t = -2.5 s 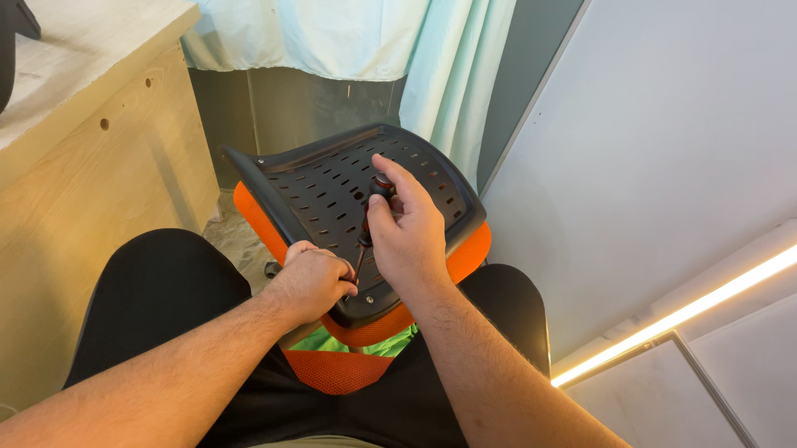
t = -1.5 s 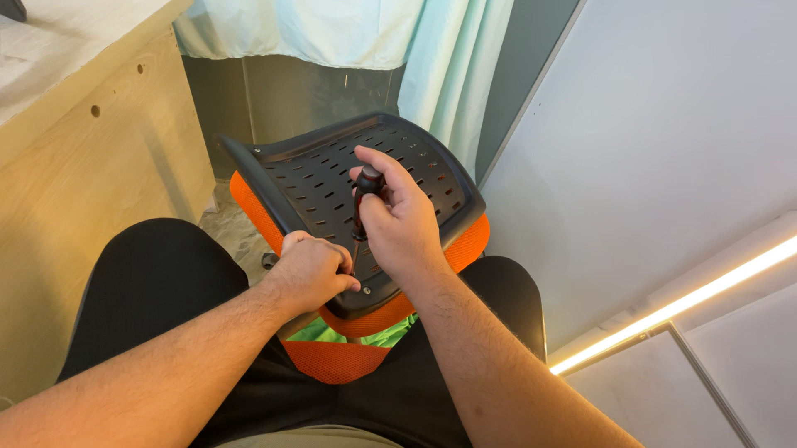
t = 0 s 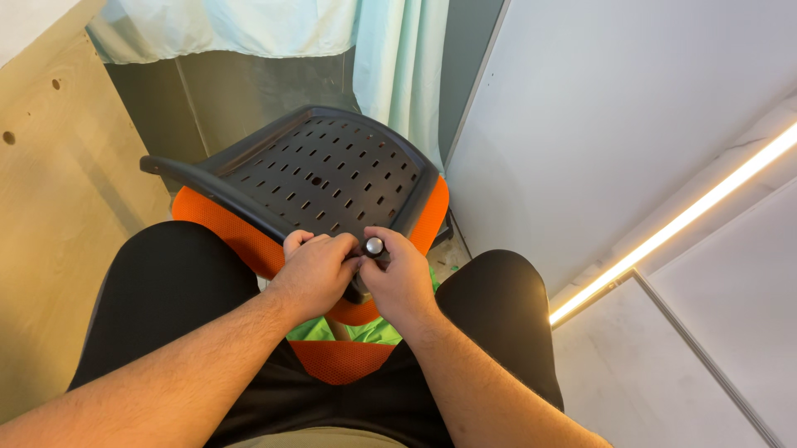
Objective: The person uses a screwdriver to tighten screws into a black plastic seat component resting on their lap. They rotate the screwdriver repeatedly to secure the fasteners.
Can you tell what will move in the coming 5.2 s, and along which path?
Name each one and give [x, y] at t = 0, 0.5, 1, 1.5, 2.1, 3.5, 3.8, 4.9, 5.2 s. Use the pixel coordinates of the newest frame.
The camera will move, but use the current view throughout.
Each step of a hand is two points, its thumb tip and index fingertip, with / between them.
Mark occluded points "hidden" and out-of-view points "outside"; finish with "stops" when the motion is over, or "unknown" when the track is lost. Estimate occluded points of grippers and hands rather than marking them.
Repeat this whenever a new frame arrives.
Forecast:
red and black screwdriver: [375, 249] [327, 229] [277, 231] [320, 225] [282, 211] [333, 202] [349, 206] [330, 235] [333, 226]
black perforated plastic seat shell: [321, 182] [311, 180] [309, 185] [304, 178] [292, 179] [255, 189] [257, 203] [251, 207] [257, 205]
orange swivel chair seat: [249, 243] [305, 275] [269, 267] [306, 271] [287, 273] [291, 290] [308, 308] [311, 337] [315, 333]
left hand: [359, 259]/[355, 265] [283, 213]/[281, 210] [255, 221]/[255, 219] [296, 231]/[294, 229] [274, 226]/[272, 223] [238, 237]/[240, 247] [266, 271]/[260, 270] [291, 285]/[284, 269] [299, 300]/[297, 297]
right hand: [362, 259]/[368, 231] [315, 240]/[313, 209] [271, 247]/[270, 211] [318, 233]/[320, 209] [288, 243]/[282, 209] [325, 210]/[333, 193] [341, 214]/[349, 190] [325, 247]/[327, 224] [329, 217]/[336, 207]

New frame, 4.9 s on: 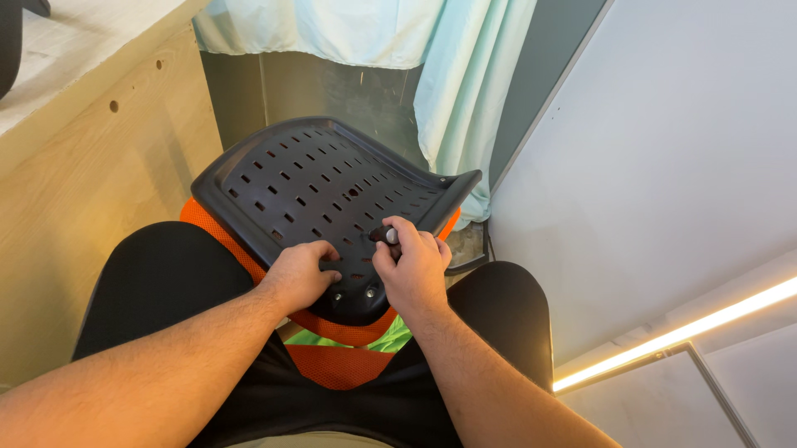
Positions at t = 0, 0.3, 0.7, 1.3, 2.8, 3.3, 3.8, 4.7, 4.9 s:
red and black screwdriver: [385, 236] [392, 229] [379, 231] [370, 232] [356, 222] [349, 234] [353, 242] stops
left hand: [338, 278]/[333, 262] [343, 294]/[340, 291] [342, 293]/[339, 286] [342, 294]/[339, 290] [346, 297]/[341, 294] [351, 294]/[349, 292] [360, 263]/[369, 250] stops
right hand: [379, 247]/[383, 225] [390, 220]/[397, 211] [364, 231]/[382, 208] [354, 233]/[372, 214] [349, 229]/[348, 183] [342, 220]/[337, 187] [355, 205]/[340, 193] [360, 204]/[349, 192] [370, 203]/[353, 195]

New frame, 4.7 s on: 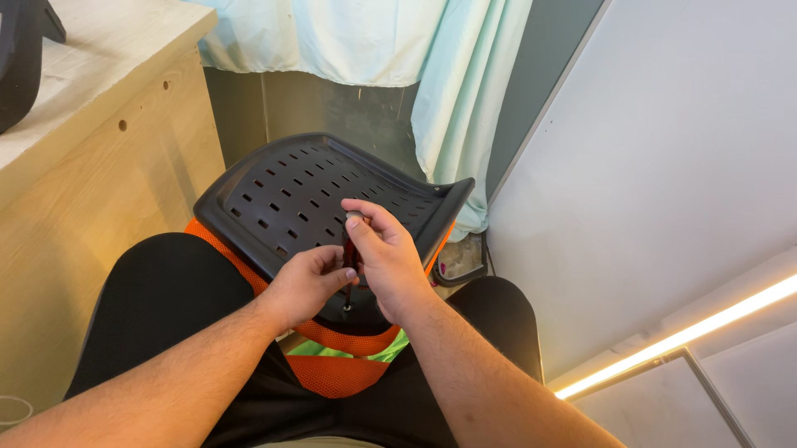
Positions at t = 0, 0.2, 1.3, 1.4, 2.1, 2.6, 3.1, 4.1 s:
left hand: [353, 272]/[359, 266] [351, 272]/[362, 265] [352, 267]/[367, 264] [353, 267]/[364, 260] [355, 267]/[366, 258] [357, 270]/[366, 262] [345, 267]/[361, 259] [348, 304]/[351, 290]
right hand: [354, 219]/[343, 206] [364, 218]/[347, 209] [379, 214]/[359, 218] [376, 211]/[353, 220] [375, 208]/[364, 209] [369, 209]/[355, 210] [373, 213]/[360, 209] [364, 214]/[361, 196]

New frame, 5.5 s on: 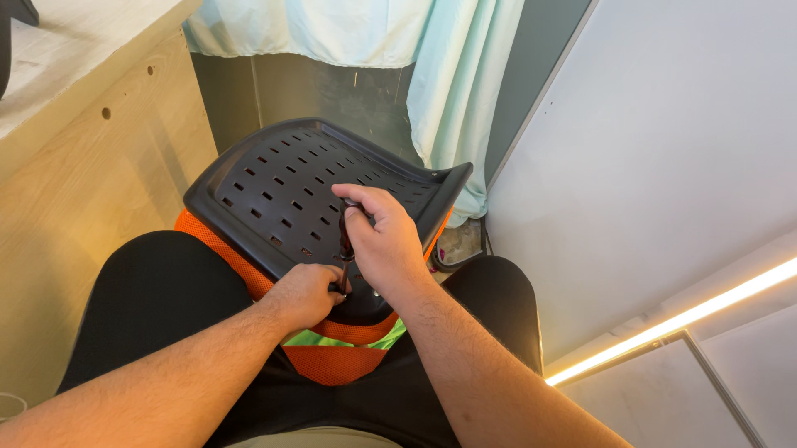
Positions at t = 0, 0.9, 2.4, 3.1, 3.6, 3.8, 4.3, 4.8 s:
left hand: [345, 300]/[345, 293] [343, 299]/[337, 293] [344, 247]/[362, 239] [352, 257]/[362, 244] stops
right hand: [350, 209]/[338, 191] [349, 207]/[339, 184] [364, 200]/[348, 183] [363, 194]/[356, 191] [375, 195]/[358, 197] [379, 197]/[362, 199] [371, 197]/[357, 201] [368, 194]/[356, 201]

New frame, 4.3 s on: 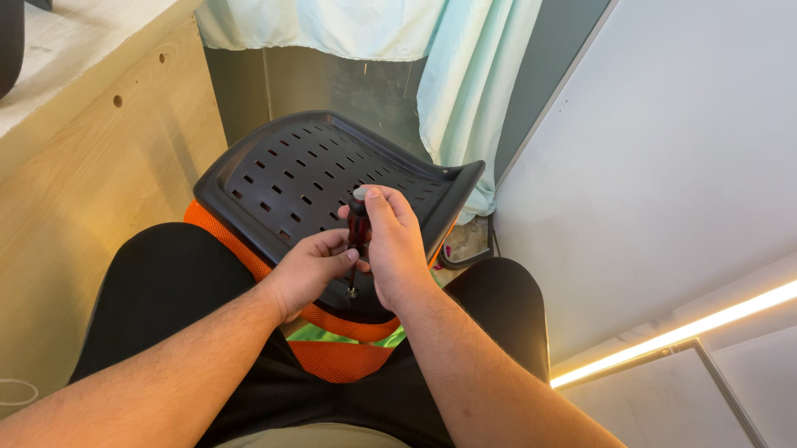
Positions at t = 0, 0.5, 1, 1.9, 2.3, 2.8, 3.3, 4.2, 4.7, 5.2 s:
left hand: [356, 254]/[371, 243] [357, 251]/[372, 240] [358, 250]/[373, 243] [355, 249]/[373, 244] [364, 255]/[371, 242] [352, 294]/[349, 289] [351, 296]/[351, 288] [353, 296]/[351, 285] [348, 300]/[340, 295] [353, 297]/[352, 290]
right hand: [377, 196]/[363, 200] [375, 193]/[363, 200] [378, 191]/[363, 198] [388, 196]/[368, 203] [368, 192]/[356, 189] [347, 204]/[346, 176] [361, 206]/[355, 180] [365, 204]/[362, 187] [367, 202]/[356, 179] [354, 208]/[351, 192]

